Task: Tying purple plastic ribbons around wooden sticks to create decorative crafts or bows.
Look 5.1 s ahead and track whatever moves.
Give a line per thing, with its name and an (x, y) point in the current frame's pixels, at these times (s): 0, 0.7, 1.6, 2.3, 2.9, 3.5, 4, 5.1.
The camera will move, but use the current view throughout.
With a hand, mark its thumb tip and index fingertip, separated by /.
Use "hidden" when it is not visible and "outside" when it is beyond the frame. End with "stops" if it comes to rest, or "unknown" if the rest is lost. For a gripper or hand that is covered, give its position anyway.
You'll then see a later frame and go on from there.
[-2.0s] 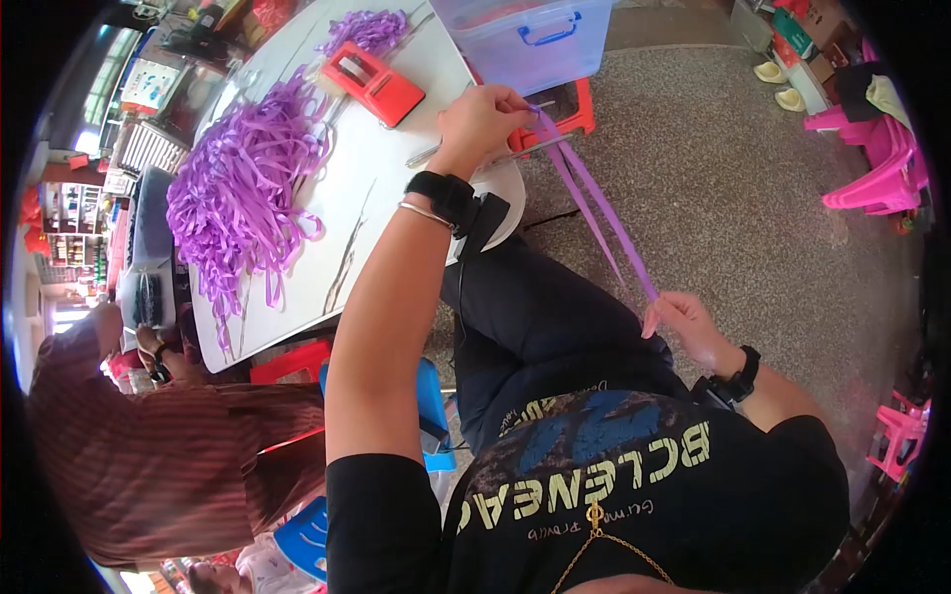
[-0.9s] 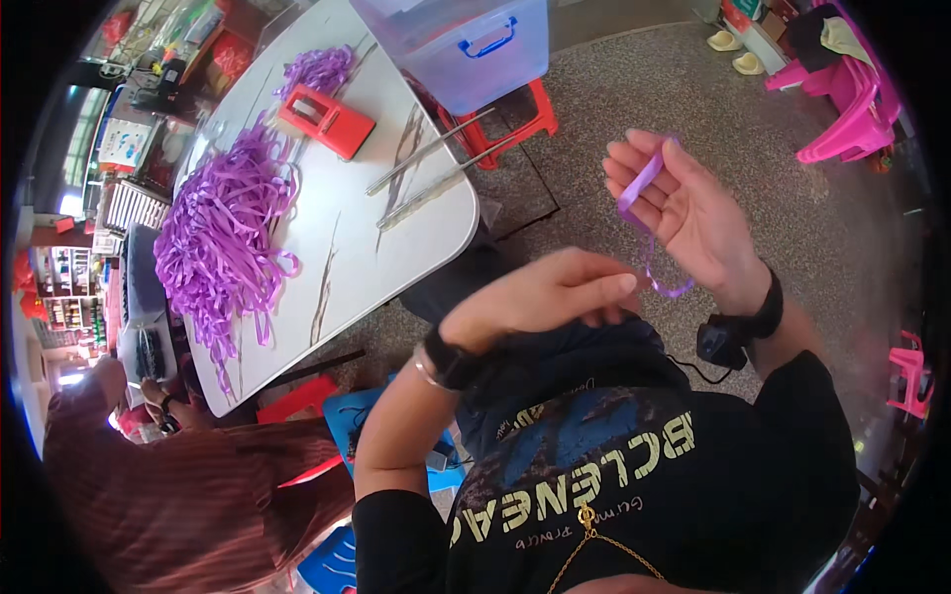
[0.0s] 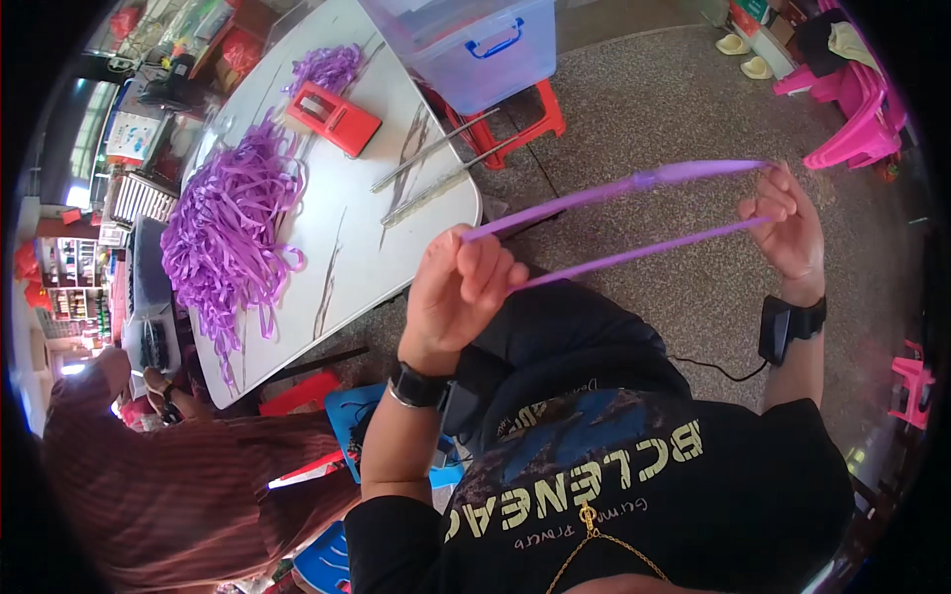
purple ribbon loop: (632, 183) (589, 287) (543, 303) (507, 328) (497, 338) (516, 284) (564, 301) (609, 178)
left hand: (430, 229)/(454, 267) (459, 315)/(465, 323) (450, 326)/(455, 318) (464, 348)/(470, 326) (470, 354)/(474, 338) (513, 300)/(518, 299) (547, 293)/(538, 292) (500, 134)/(504, 134)
right hand: (784, 168)/(787, 184) (698, 216)/(707, 228) (637, 258)/(646, 264) (568, 312)/(562, 341) (509, 333)/(522, 359) (540, 294)/(544, 290) (580, 277)/(588, 280) (615, 109)/(623, 127)

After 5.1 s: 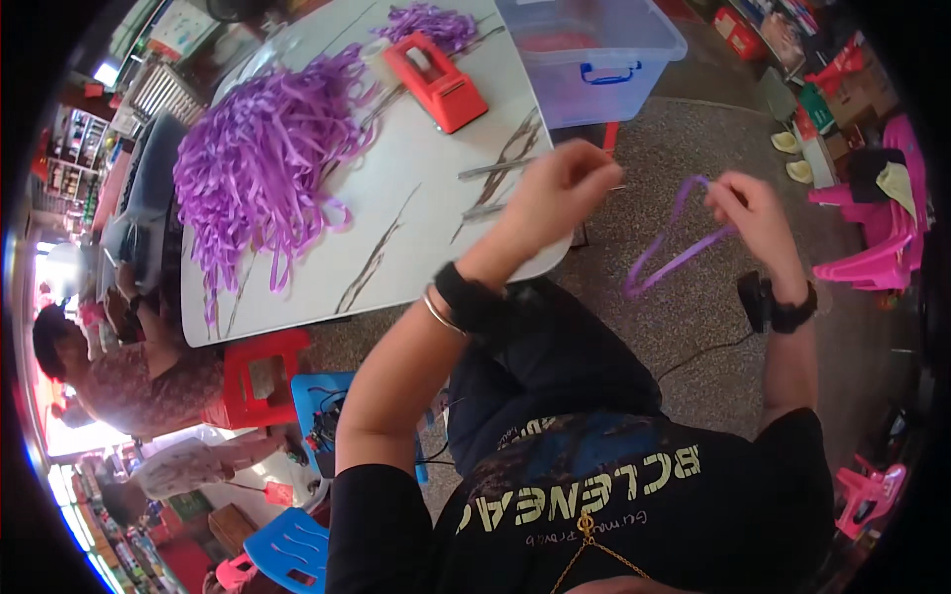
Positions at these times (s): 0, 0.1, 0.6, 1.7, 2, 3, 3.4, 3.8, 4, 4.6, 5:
purple ribbon loop: (685, 254) (677, 213) (592, 168) (608, 283) (608, 280) (667, 241) (575, 85) (576, 150) (592, 192) (598, 237) (594, 152)
left hand: (622, 181)/(617, 179) (588, 143)/(584, 142) (578, 142)/(574, 140) (580, 150)/(571, 144) (576, 148)/(567, 147) (576, 149)/(568, 149) (567, 143)/(561, 147) (574, 145)/(566, 141) (575, 157)/(569, 149) (586, 183)/(570, 162) (574, 150)/(564, 143)
right hand: (714, 197)/(713, 214) (687, 160)/(679, 171) (596, 182)/(587, 180) (622, 420)/(615, 409) (621, 421)/(613, 410) (745, 345)/(709, 305) outside (552, 89)/(542, 98) (555, 164)/(542, 172) (621, 318)/(602, 329) (618, 111)/(588, 111)

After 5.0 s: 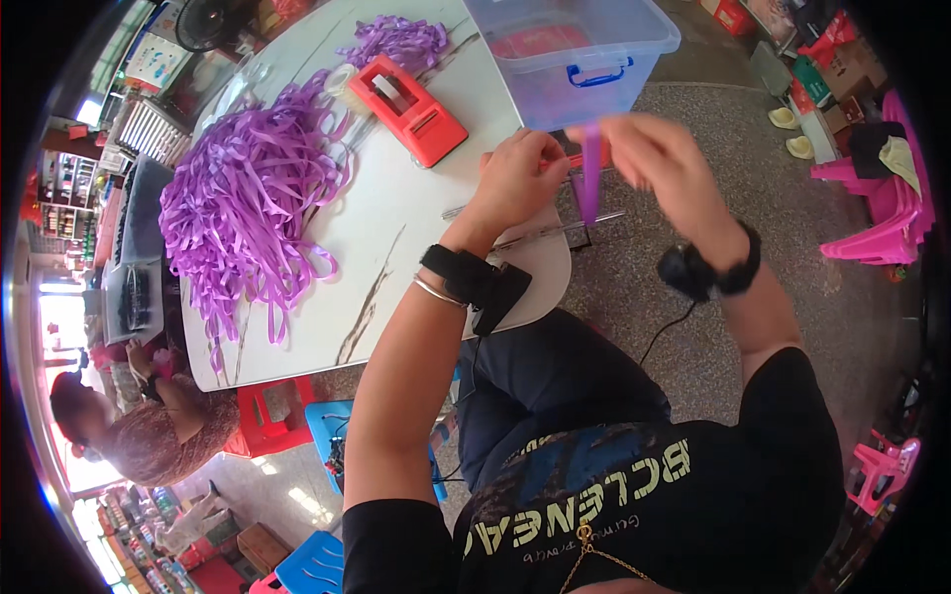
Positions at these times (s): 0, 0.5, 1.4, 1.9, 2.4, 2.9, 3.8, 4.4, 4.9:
purple ribbon loop: (590, 175) (588, 210) (586, 208) (582, 201) (584, 207) (578, 204) (580, 215) (584, 206) (592, 217)
left hand: (567, 169)/(557, 160) (580, 188)/(565, 170) (585, 186)/(584, 178) (553, 220)/(607, 239) (561, 243)/(595, 239) (527, 220)/(599, 238) (533, 221)/(601, 230) stops
right hand: (614, 135)/(580, 135) (578, 162)/(570, 176) (596, 228)/(588, 228) (598, 229)/(591, 242) (579, 153)/(575, 174) (412, 103)/(427, 108) (452, 136)/(468, 142) (532, 148)/(546, 147) (585, 200)/(603, 194)

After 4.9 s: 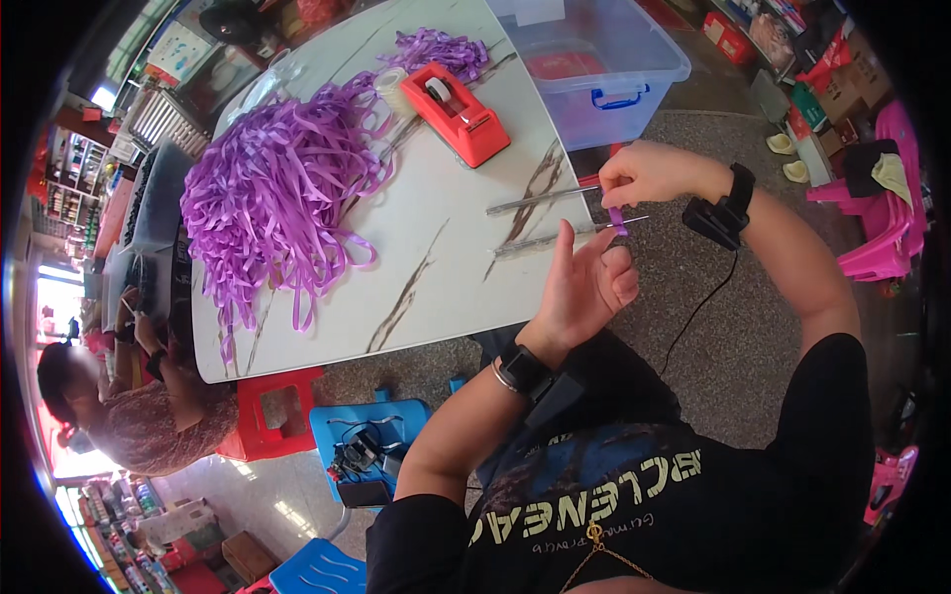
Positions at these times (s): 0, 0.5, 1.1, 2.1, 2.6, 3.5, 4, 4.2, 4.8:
right hand: (609, 206)/(624, 202) (618, 203)/(640, 189) (601, 204)/(581, 199) (608, 205)/(601, 217) (613, 202)/(617, 210) (622, 194)/(621, 210) (621, 195)/(620, 199) (622, 195)/(622, 198) (606, 213)/(598, 219)

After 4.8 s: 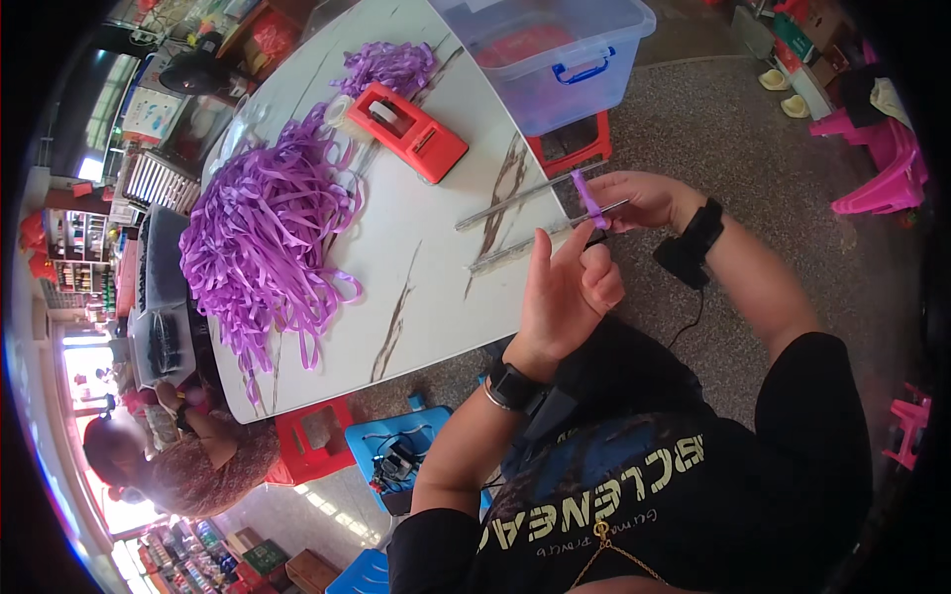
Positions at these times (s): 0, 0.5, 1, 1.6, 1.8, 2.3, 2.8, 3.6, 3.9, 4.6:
purple ribbon loop: (588, 200) (589, 201) (588, 202) (590, 201) (589, 200) (588, 199) (591, 198) (698, 102) (444, 43) hidden
left hand: (538, 225)/(609, 224) (540, 225)/(619, 221) (537, 227)/(603, 231) (540, 224)/(608, 225) (538, 225)/(605, 228) (540, 226)/(603, 234) (557, 253)/(608, 253) outside (440, 572)/(422, 542) (450, 432)/(463, 441)
right hand: (589, 199)/(582, 205) (574, 193)/(565, 207) (609, 168)/(607, 191) (593, 195)/(607, 192) (592, 192)/(594, 197) (583, 195)/(572, 202) (601, 163)/(570, 178) (684, 61)/(670, 75) (430, 18)/(444, 30) (514, 378)/(478, 365)

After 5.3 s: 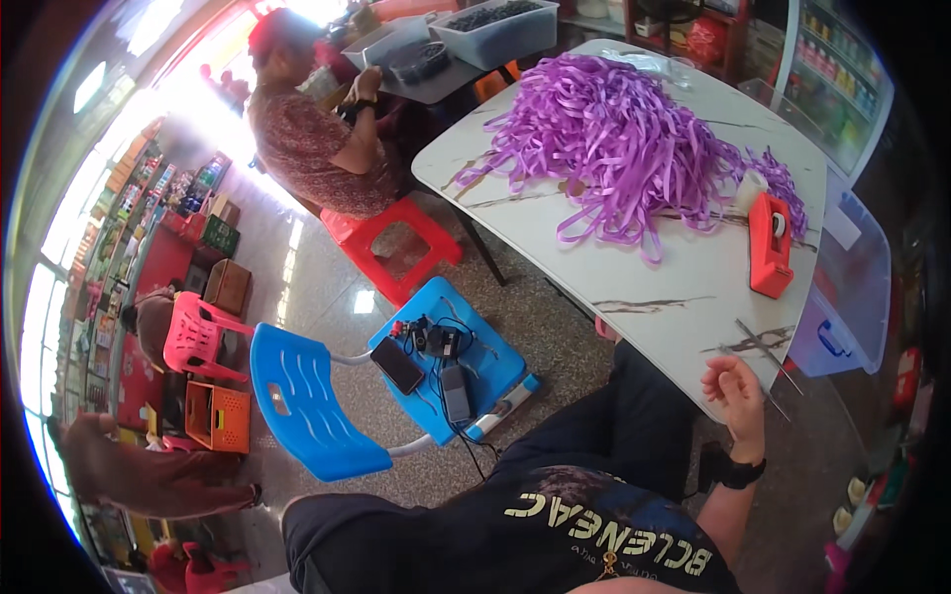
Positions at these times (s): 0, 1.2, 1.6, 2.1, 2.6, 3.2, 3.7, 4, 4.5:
purple ribbon loop: hidden hidden hidden hidden hidden (678, 360) (674, 371) (724, 409) (775, 435)
left hand: (460, 527)/(468, 519) (482, 525)/(488, 517) (474, 525)/(480, 519) (515, 423)/(525, 418) (635, 295)/(636, 294) (661, 312)/(661, 296) (690, 313)/(690, 302) (724, 391)/(730, 381) (759, 450)/(770, 438)
right hand: (725, 371)/(712, 364) (732, 362)/(719, 356) (737, 366)/(726, 358) (706, 256)/(697, 245) (675, 202)/(672, 201) (728, 426)/(705, 411) (700, 452)/(696, 431) (749, 397)/(760, 383) (788, 440)/(800, 424)

